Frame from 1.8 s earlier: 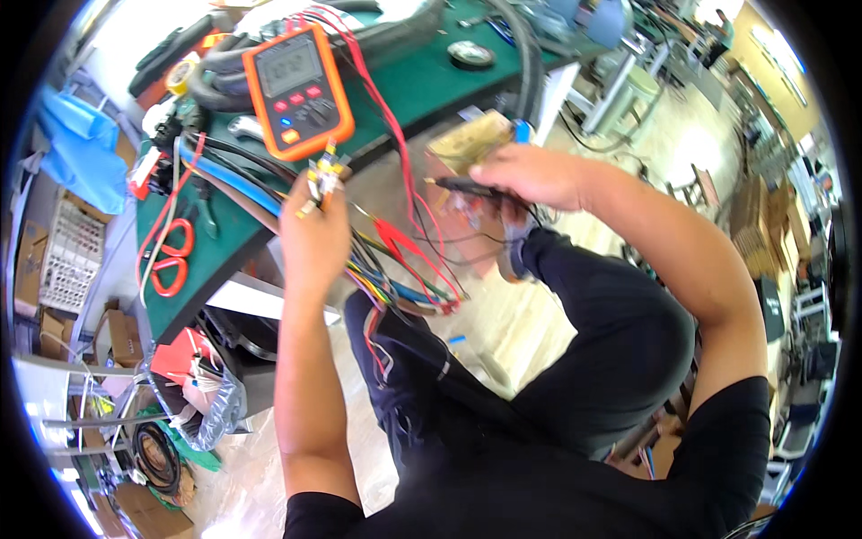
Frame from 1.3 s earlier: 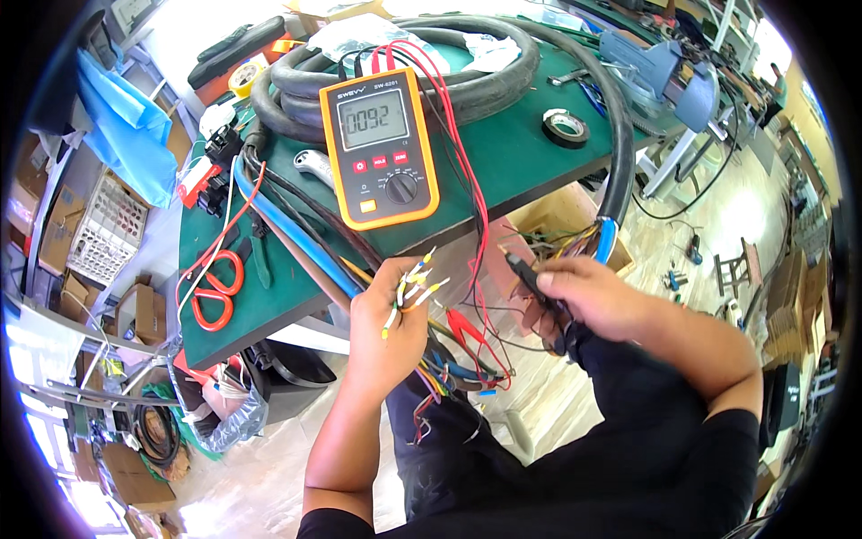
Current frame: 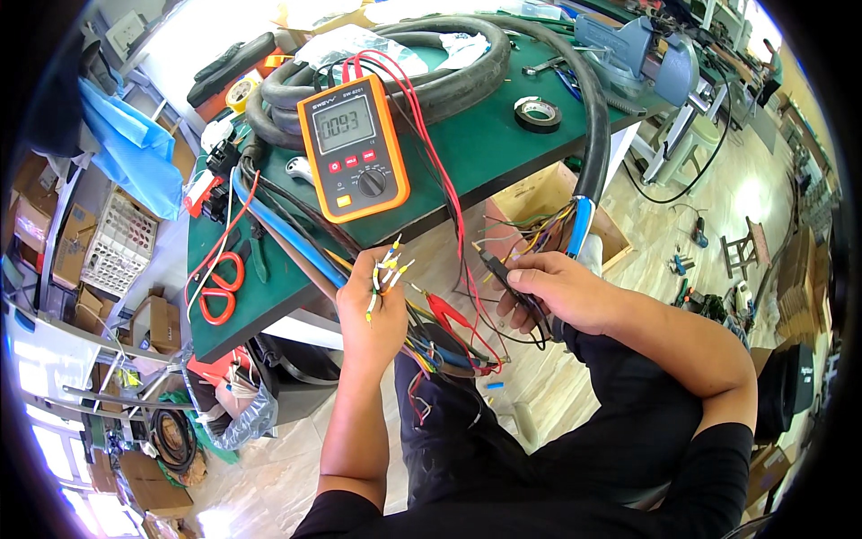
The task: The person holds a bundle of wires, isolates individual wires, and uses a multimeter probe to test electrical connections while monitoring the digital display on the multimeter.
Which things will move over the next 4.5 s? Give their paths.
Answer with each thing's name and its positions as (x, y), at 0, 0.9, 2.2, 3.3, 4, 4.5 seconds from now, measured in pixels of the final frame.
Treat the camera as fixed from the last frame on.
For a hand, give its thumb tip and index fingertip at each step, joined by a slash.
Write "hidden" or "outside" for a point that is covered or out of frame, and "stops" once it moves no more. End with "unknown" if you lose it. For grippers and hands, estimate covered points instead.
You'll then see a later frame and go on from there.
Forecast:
right hand: (511, 278)/(498, 285) (506, 280)/(498, 295) (506, 278)/(508, 302) stops

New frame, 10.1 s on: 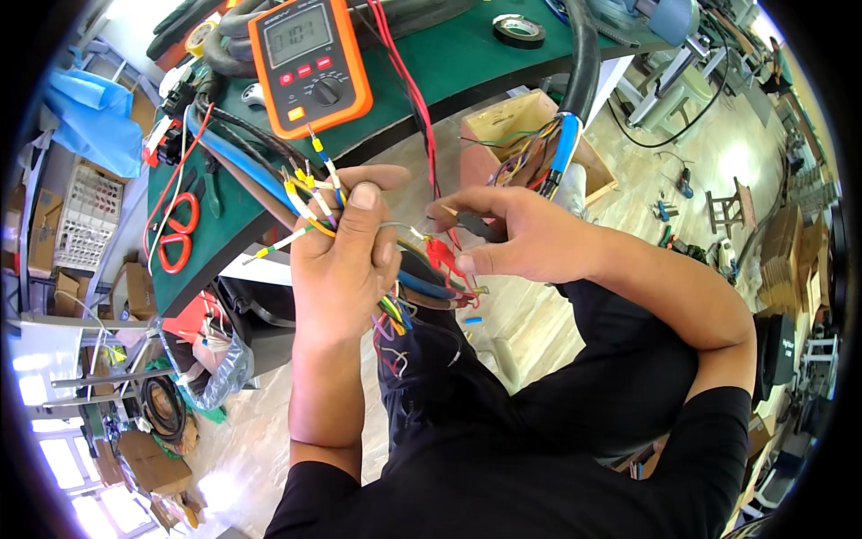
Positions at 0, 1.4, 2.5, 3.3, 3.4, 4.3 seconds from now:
bundle of wires with yellow ferrule tips: (318, 213) (430, 276) (441, 257) (307, 292) (341, 273) (362, 266)
black test clip probe: (477, 225) (503, 275) (543, 250) (559, 204) (549, 201) (526, 236)
red test clip probe: (442, 255) (489, 284) (517, 255) (523, 192) (512, 188) (477, 226)
left hand: (365, 183)/(394, 177) (450, 264)/(466, 267) (455, 250)/(460, 244) (338, 277)/(402, 250) (354, 253)/(424, 231) (384, 242)/(431, 249)
right hand: (455, 264)/(444, 223) (513, 290)/(508, 277) (550, 274)/(550, 256) (547, 236)/(522, 214) (541, 235)/(507, 207) (512, 269)/(498, 239)

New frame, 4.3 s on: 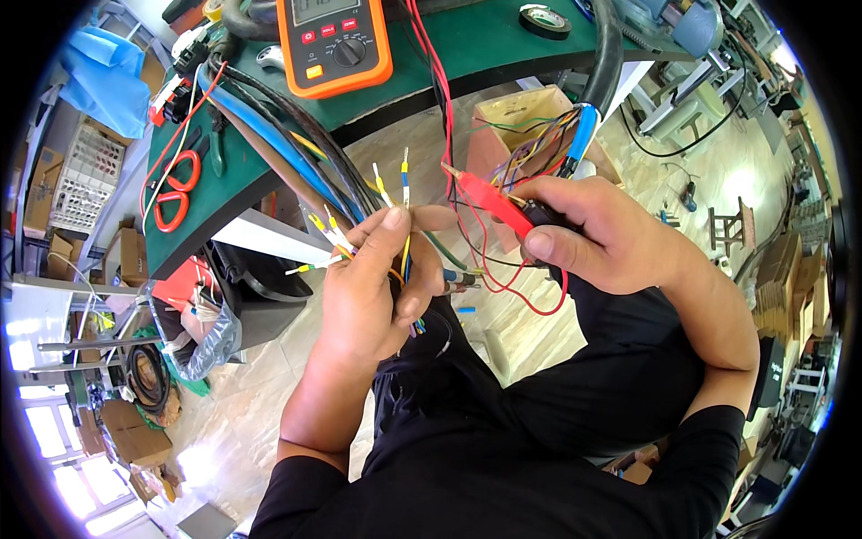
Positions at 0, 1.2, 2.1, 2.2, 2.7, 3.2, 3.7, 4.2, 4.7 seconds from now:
bundle of wires with yellow ferrule tips: (366, 232) (356, 250) (356, 251) (354, 252) (357, 256) (401, 262) (515, 252) (480, 187) (476, 173)
black test clip probe: (541, 216) (538, 225) (538, 225) (538, 225) (558, 212) (611, 124) (614, 123) (593, 127) (575, 140)
red test clip probe: (492, 201) (494, 215) (497, 217) (497, 217) (497, 218) (487, 249) (530, 262) (505, 210) (503, 215)
left hand: (392, 207)/(440, 221) (395, 230)/(405, 247) (393, 221)/(418, 234) (387, 218)/(415, 233) (391, 229)/(414, 218) (440, 245)/(459, 242) (517, 254)/(520, 229) (496, 184)/(494, 186) (502, 178)/(501, 187)
right hand: (526, 247)/(510, 217) (525, 254)/(508, 224) (528, 252)/(506, 231) (528, 252)/(506, 232) (543, 233)/(523, 209) (594, 133)/(581, 143) (594, 131)/(585, 141) (573, 140)/(570, 158) (557, 153)/(552, 166)

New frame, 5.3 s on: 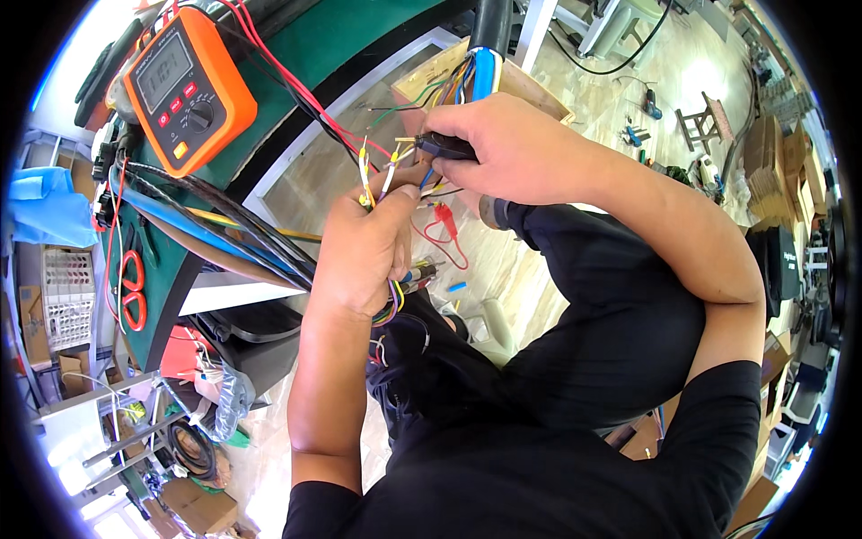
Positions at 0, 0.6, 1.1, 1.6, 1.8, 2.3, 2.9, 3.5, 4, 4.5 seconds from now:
bundle of wires with yellow ferrule tips: (374, 189) (356, 154) (387, 145) (390, 145) (394, 144) (380, 168) (231, 182) (226, 179) (251, 198) (240, 200)
black test clip probe: (444, 146) (451, 105) (481, 111) (475, 123) (475, 124) (491, 124) (475, 142) (467, 149) (455, 152) (451, 151)
red test clip probe: (444, 218) (423, 177) (440, 173) (438, 178) (440, 179) (424, 183) (301, 215) (301, 221) (305, 218) (313, 227)
left hand: (408, 188)/(419, 177) (407, 130)/(409, 120) (440, 130)/(436, 135) (445, 138)/(439, 138) (447, 137)/(440, 138) (407, 149)/(389, 135) (236, 169)/(190, 155) (234, 173)/(191, 154) (255, 187)/(217, 152) (246, 188)/(260, 179)
right hand: (439, 158)/(445, 145) (432, 127)/(433, 132) (486, 124)/(486, 99) (489, 141)/(498, 115) (487, 144)/(496, 117) (489, 141)/(489, 116) (473, 157)/(470, 134) (465, 166)/(464, 143) (446, 169)/(453, 146) (441, 172)/(453, 154)

